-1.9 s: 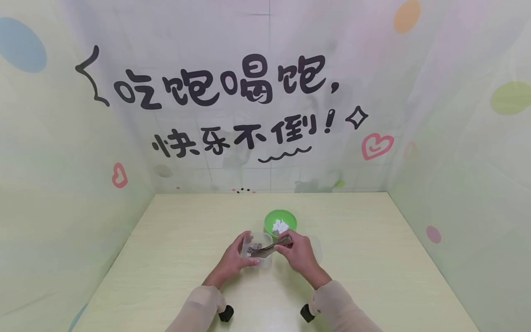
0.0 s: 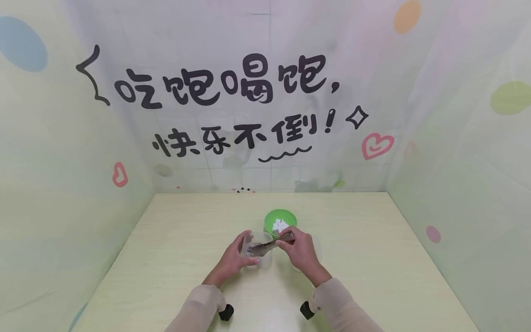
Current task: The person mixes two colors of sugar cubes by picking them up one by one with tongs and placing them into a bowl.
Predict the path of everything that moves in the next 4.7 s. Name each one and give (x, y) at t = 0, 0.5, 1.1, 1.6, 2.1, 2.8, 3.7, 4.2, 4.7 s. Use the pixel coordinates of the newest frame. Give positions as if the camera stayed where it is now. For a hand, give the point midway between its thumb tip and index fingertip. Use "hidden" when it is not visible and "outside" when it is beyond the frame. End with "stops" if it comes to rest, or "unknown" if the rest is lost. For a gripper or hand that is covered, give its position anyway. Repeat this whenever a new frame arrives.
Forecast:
right hand: (270, 239) (268, 243) (266, 245) (265, 245) (264, 246) (264, 247) (262, 247) (264, 246) (266, 245)

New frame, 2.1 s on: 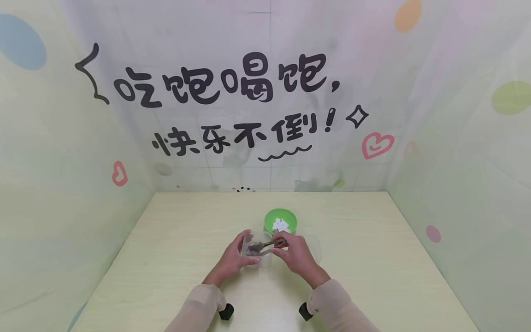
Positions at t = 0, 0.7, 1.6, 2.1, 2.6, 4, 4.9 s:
metal tongs: (267, 244) (267, 245) (267, 246) (267, 245) (268, 245) (288, 226) (296, 223)
brown sugar cube: hidden hidden hidden hidden (252, 249) (266, 228) (279, 228)
right hand: (264, 246) (264, 246) (262, 246) (264, 245) (266, 244) (288, 225) (296, 222)

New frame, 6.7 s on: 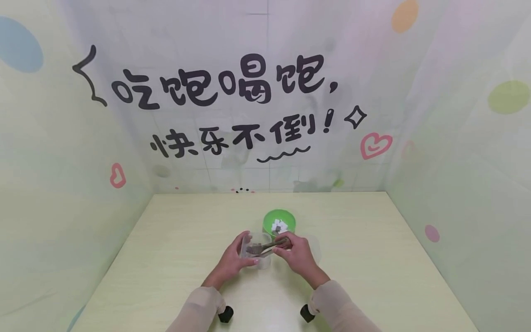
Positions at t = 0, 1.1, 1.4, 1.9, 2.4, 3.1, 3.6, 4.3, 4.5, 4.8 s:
metal tongs: (270, 245) (268, 246) (271, 243) (277, 236) (287, 229) (296, 226) (296, 227) (284, 232) (280, 235) (277, 239)
brown sugar cube: hidden hidden (252, 247) (256, 240) (266, 231) (276, 229) hidden hidden hidden hidden
right hand: (266, 245) (265, 246) (268, 243) (276, 236) (287, 229) (296, 226) (297, 227) (287, 229) (282, 232) (280, 236)

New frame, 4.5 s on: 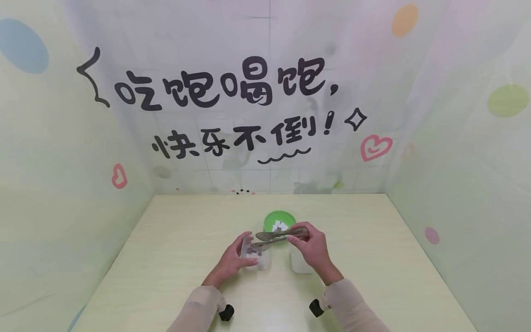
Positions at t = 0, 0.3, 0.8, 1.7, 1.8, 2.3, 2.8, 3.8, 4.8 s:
metal tongs: (280, 236) (278, 240) (276, 243) (273, 244) (273, 244) (271, 246) (272, 244) (283, 231) (296, 223)
brown sugar cube: hidden hidden hidden hidden hidden hidden (256, 251) (262, 236) (278, 231)
right hand: (283, 233) (281, 236) (276, 237) (269, 240) (269, 240) (267, 244) (270, 240) (284, 228) (297, 221)

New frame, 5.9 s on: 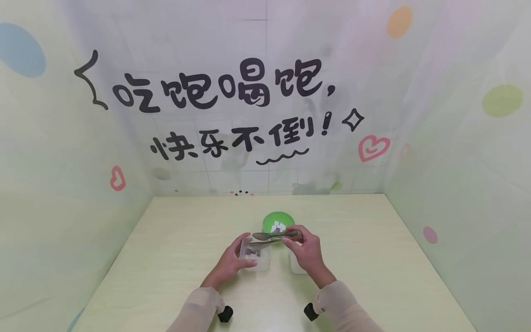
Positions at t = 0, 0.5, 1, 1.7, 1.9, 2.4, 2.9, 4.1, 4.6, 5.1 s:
metal tongs: (275, 238) (270, 243) (268, 243) (266, 243) (266, 243) (270, 240) (275, 237) (292, 225) (296, 225) (291, 227)
brown sugar cube: hidden hidden hidden hidden (251, 247) (255, 244) (254, 241) (272, 226) (276, 232) hidden
right hand: (277, 234) (269, 240) (266, 240) (263, 243) (263, 243) (268, 238) (274, 235) (294, 224) (296, 224) (292, 226)

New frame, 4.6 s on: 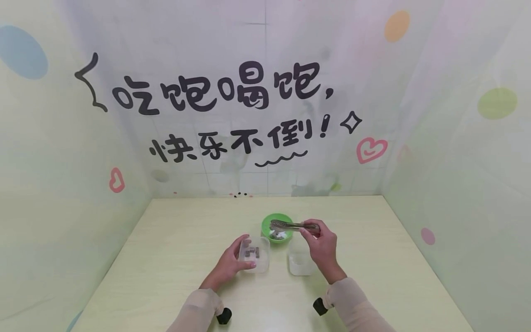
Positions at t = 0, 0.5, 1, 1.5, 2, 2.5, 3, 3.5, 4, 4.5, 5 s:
metal tongs: (295, 227) (290, 229) (278, 237) (270, 245) (267, 246) (266, 246) (266, 247) (265, 249) (269, 243) (276, 237) (286, 230)
brown sugar cube: hidden hidden hidden hidden hidden hidden hidden (249, 255) (250, 247) (254, 239) (264, 231)
right hand: (295, 225) (290, 228) (280, 235) (268, 243) (264, 244) (263, 244) (263, 246) (263, 248) (267, 243) (274, 236) (287, 229)

